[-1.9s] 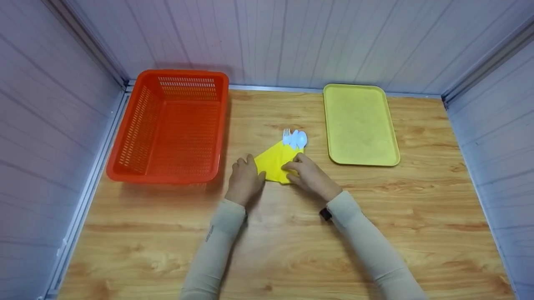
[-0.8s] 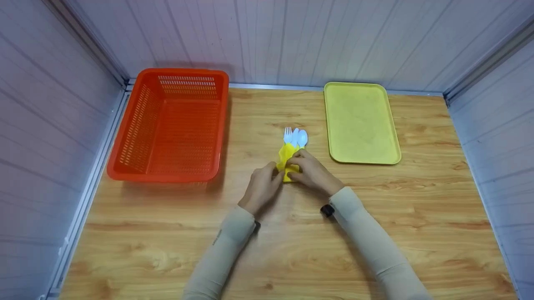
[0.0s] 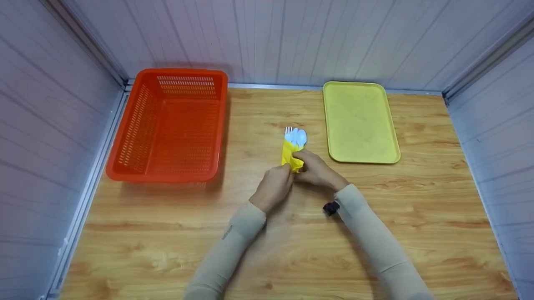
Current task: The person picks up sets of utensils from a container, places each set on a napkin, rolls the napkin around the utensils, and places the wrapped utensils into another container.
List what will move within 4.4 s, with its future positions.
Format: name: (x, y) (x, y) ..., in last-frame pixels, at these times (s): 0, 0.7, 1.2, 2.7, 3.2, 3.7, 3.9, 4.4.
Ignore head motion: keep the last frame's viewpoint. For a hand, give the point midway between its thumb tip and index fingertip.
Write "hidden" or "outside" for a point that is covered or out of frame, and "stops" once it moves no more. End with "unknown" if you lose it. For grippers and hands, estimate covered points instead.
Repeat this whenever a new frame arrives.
yellow napkin with pale blue plastic utensils: (293, 154) (295, 155) (295, 155) (297, 155) (298, 157) (300, 156) (299, 161) (299, 165)
right hand: (288, 167) (293, 163) (299, 167) (299, 168) (299, 169) (303, 170) (304, 177) (306, 184)

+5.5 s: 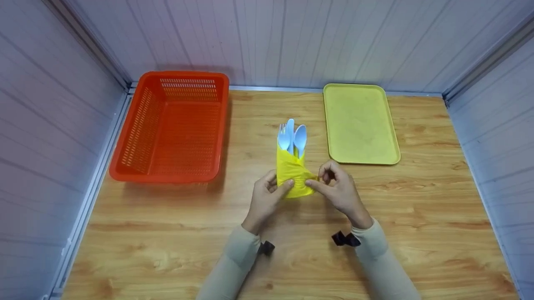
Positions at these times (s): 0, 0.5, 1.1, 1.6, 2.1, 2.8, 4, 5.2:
yellow napkin with pale blue plastic utensils: (292, 163) (289, 160) (293, 158) (298, 160) (298, 162) (298, 162) (204, 109) (208, 128)
left hand: (289, 173) (290, 171) (291, 169) (293, 170) (296, 174) (295, 175) (202, 119) (202, 133)
right hand: (310, 180) (302, 171) (300, 172) (302, 177) (304, 180) (303, 180) (311, 180) (311, 185)

